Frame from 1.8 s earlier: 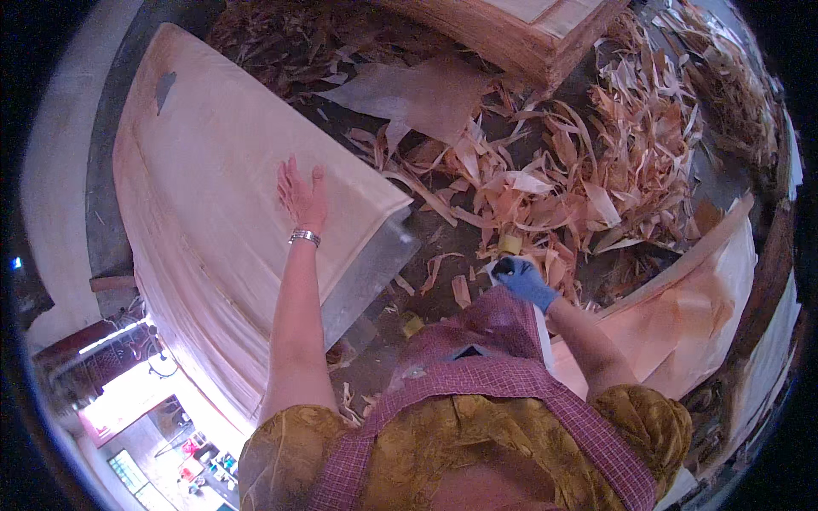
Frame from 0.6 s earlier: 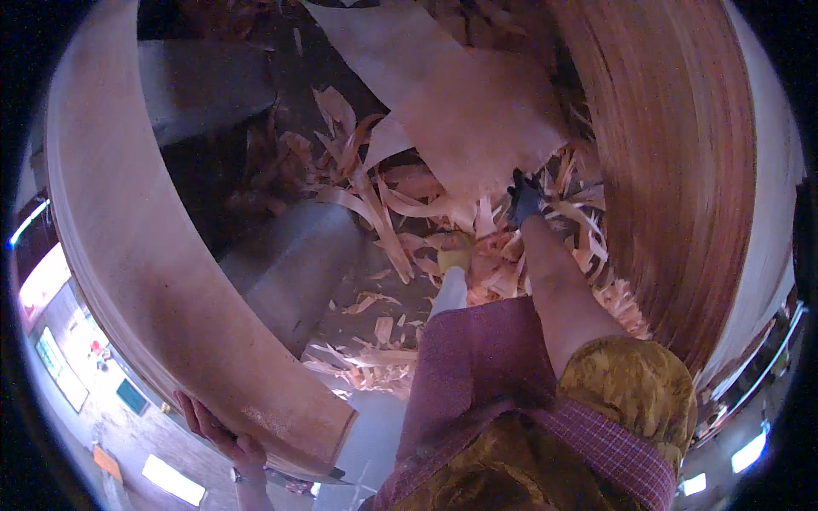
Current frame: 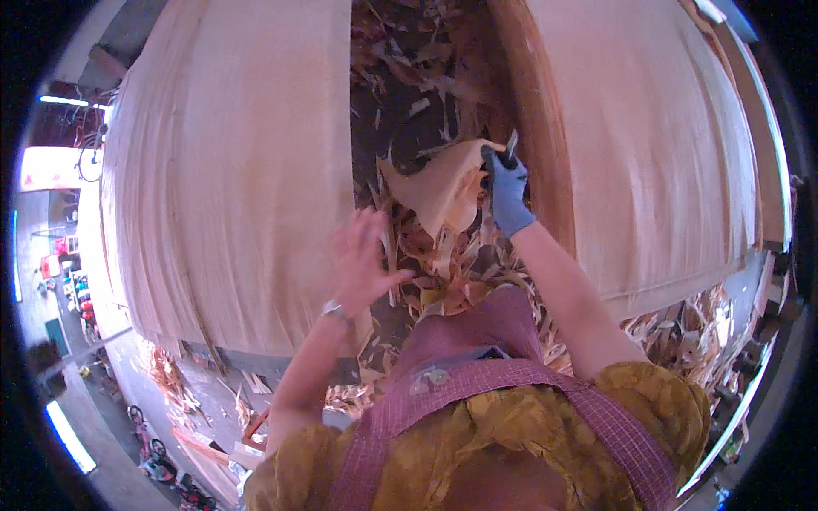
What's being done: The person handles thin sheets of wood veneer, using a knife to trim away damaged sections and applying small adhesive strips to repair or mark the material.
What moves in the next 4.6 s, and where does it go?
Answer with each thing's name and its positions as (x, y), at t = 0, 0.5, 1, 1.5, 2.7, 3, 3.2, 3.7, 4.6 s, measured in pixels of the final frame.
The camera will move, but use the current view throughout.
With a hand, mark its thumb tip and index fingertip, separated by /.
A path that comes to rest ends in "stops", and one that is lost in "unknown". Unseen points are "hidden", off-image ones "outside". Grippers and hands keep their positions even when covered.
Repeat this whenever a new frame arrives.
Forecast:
small utility knife: (511, 146) outside outside outside hidden hidden hidden outside hidden
torn veneer piece: (444, 185) (439, 68) outside outside outside outside outside outside outside
left hand: (403, 270)/(381, 219) (460, 37)/(462, 12) outside unknown
right hand: (486, 151)/(487, 153) (516, 5)/(509, 16) outside outside unknown

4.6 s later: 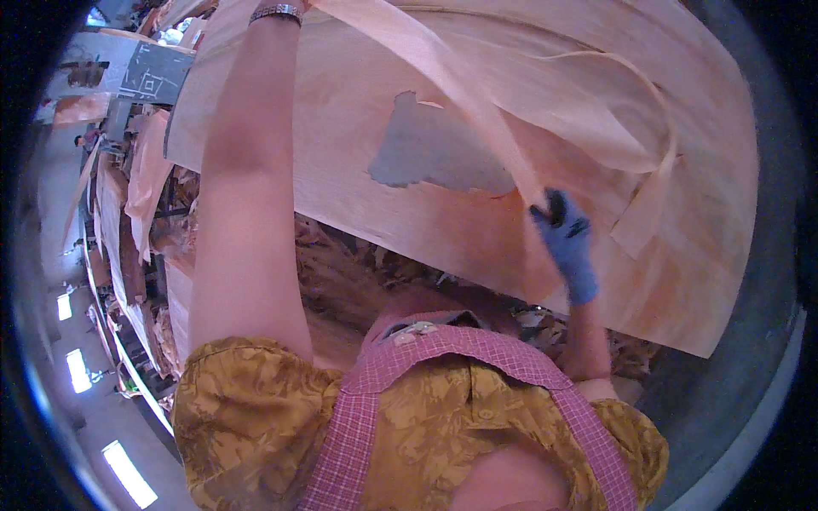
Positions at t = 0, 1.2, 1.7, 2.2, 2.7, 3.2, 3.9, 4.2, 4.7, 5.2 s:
small utility knife: hidden hidden (528, 192) (548, 158) (364, 126) (363, 130) (452, 199) (458, 202) (622, 227) (387, 89)
torn veneer piece: (511, 102) (475, 145) (492, 150) (479, 134) (488, 132) stops
left hand: outside (322, 157)/(331, 153) (384, 150)/(360, 131) (365, 145)/(346, 125) (354, 140)/(343, 119) (354, 131)/(351, 110) (353, 126)/(347, 108) (417, 145)/(396, 106) (416, 148)/(391, 109) (436, 144)/(402, 106)
right hand: (534, 211)/(546, 195) (520, 201)/(543, 162) (515, 205)/(537, 168) (540, 158)/(550, 138) (366, 134)/(377, 127) (373, 143)/(376, 132) (468, 209)/(465, 197) (478, 211)/(475, 202) (629, 234)/(627, 229) (402, 90)/(400, 83)

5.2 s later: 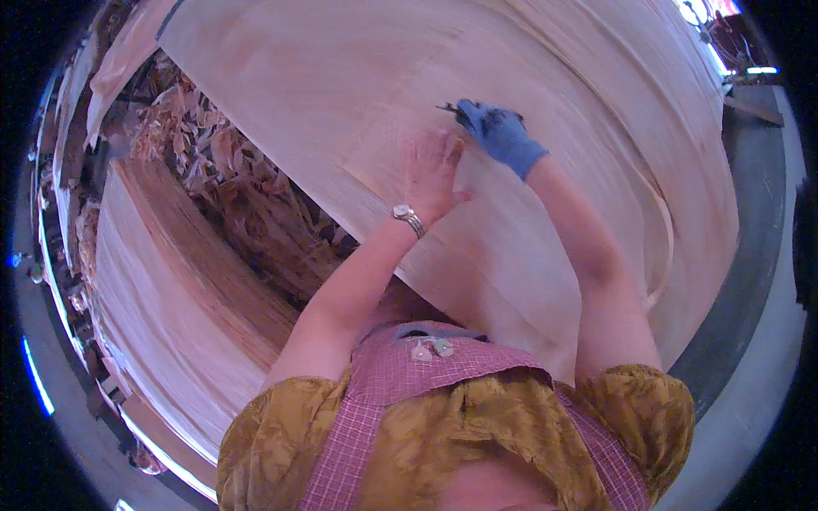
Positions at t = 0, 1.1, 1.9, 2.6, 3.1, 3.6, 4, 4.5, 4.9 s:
small utility knife: (451, 110) (529, 152) (574, 307) (578, 347) (667, 294) (631, 189) (604, 183) (651, 136) (585, 178)
torn veneer piece: (518, 192) (518, 192) (518, 192) (559, 232) (583, 185) (546, 135) (530, 118) stops
left hand: (472, 194)/(460, 140) (433, 126)/(442, 90) (523, 216)/(545, 181) (511, 202)/(535, 172) (518, 215)/(533, 166) (527, 209)/(539, 177) (465, 100)/(477, 52) (448, 33)/(446, 12) (452, 64)/(421, 67)
right hand: (466, 120)/(467, 111) (536, 168)/(542, 158) (572, 324)/(582, 311) (577, 351)/(582, 346) (658, 294)/(672, 292) (629, 197)/(632, 198) (592, 193)/(612, 172) (645, 138)/(650, 135) (583, 175)/(592, 172)

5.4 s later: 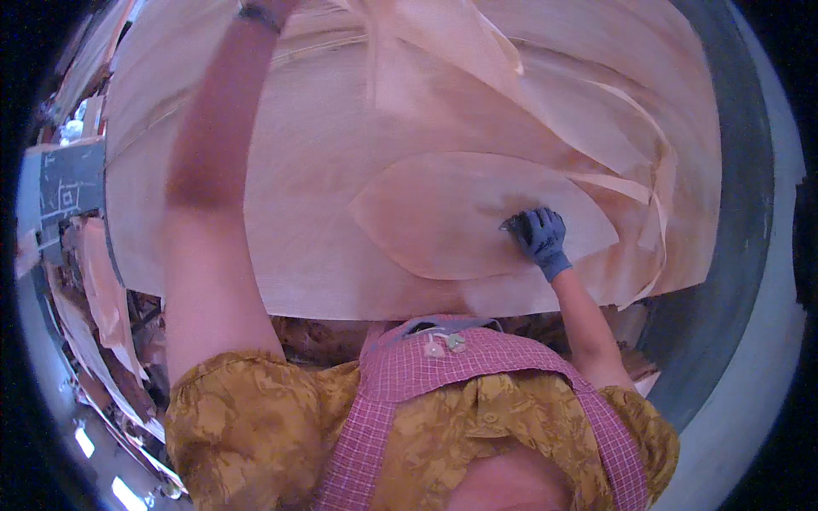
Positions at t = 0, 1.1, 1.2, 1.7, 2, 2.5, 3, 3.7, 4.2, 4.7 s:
small utility knife: (509, 226) (571, 145) (570, 164) (619, 79) outside (71, 142) (54, 216) (53, 298) (117, 317) (331, 294)
torn veneer piece: (473, 57) (456, 11) (461, 13) outside (328, 12) stops
white adhesive tape strip: hidden hidden hidden hidden hidden hidden (45, 259) hidden (131, 344) (310, 241)
left hand: outside (157, 249)/(163, 237) (154, 251)/(161, 241) (143, 266)/(148, 260) (95, 256)/(102, 253) unknown
right hand: (517, 225)/(525, 216) (568, 157)/(587, 144) (564, 174)/(589, 162) (618, 90)/(624, 98) outside (75, 151)/(76, 142) unknown

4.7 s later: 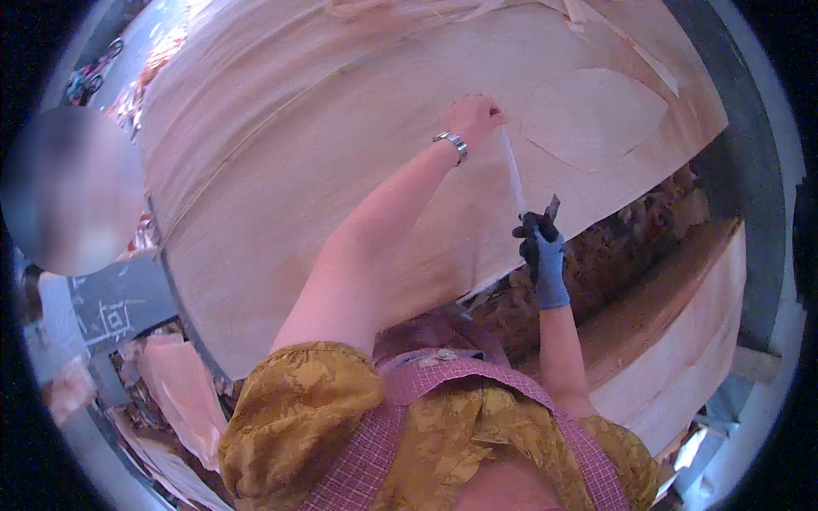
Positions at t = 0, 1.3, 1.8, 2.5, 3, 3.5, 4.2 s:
small utility knife: (552, 210) (615, 191) (634, 87) (653, 113) (673, 133) (597, 68) (593, 68)
white adhesive tape strip: (514, 172) (629, 189) (635, 85) (675, 146) (701, 150) (632, 129) (635, 126)
left hand: (500, 129)/(489, 125) (596, 198)/(607, 178) (612, 127)/(617, 104) (657, 132)/(657, 113) (654, 142)/(659, 124) (581, 123)/(574, 102) (563, 105)/(559, 91)
right hand: (523, 229)/(518, 226) (613, 202)/(609, 203) (631, 98)/(625, 99) (653, 122)/(653, 123) (674, 142)/(672, 145) (608, 87)/(599, 89) (604, 90)/(600, 93)

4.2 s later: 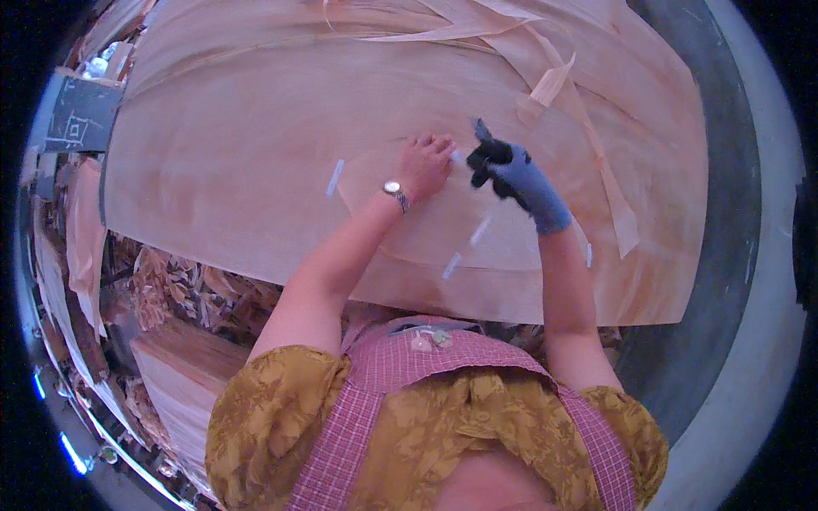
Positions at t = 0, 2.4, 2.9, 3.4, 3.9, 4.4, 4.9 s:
small utility knife: (482, 133) hidden (626, 168) (589, 161) (550, 157) (509, 153) (557, 119)
torn veneer piece: (511, 38) (493, 123) (488, 99) (469, 74) (449, 60) (462, 59) (464, 47)
white adhesive tape strip: (481, 229) (294, 83) stops
left hand: (445, 161)/(451, 144) (370, 161)/(375, 119) outside outside outside outside (372, 48)/(396, 23)
right hand: (475, 165)/(473, 167) (576, 229)/(586, 209) (623, 170)/(625, 172) (498, 178)/(525, 149) (508, 145)/(522, 123) (515, 166)/(519, 153) (562, 134)/(563, 128)

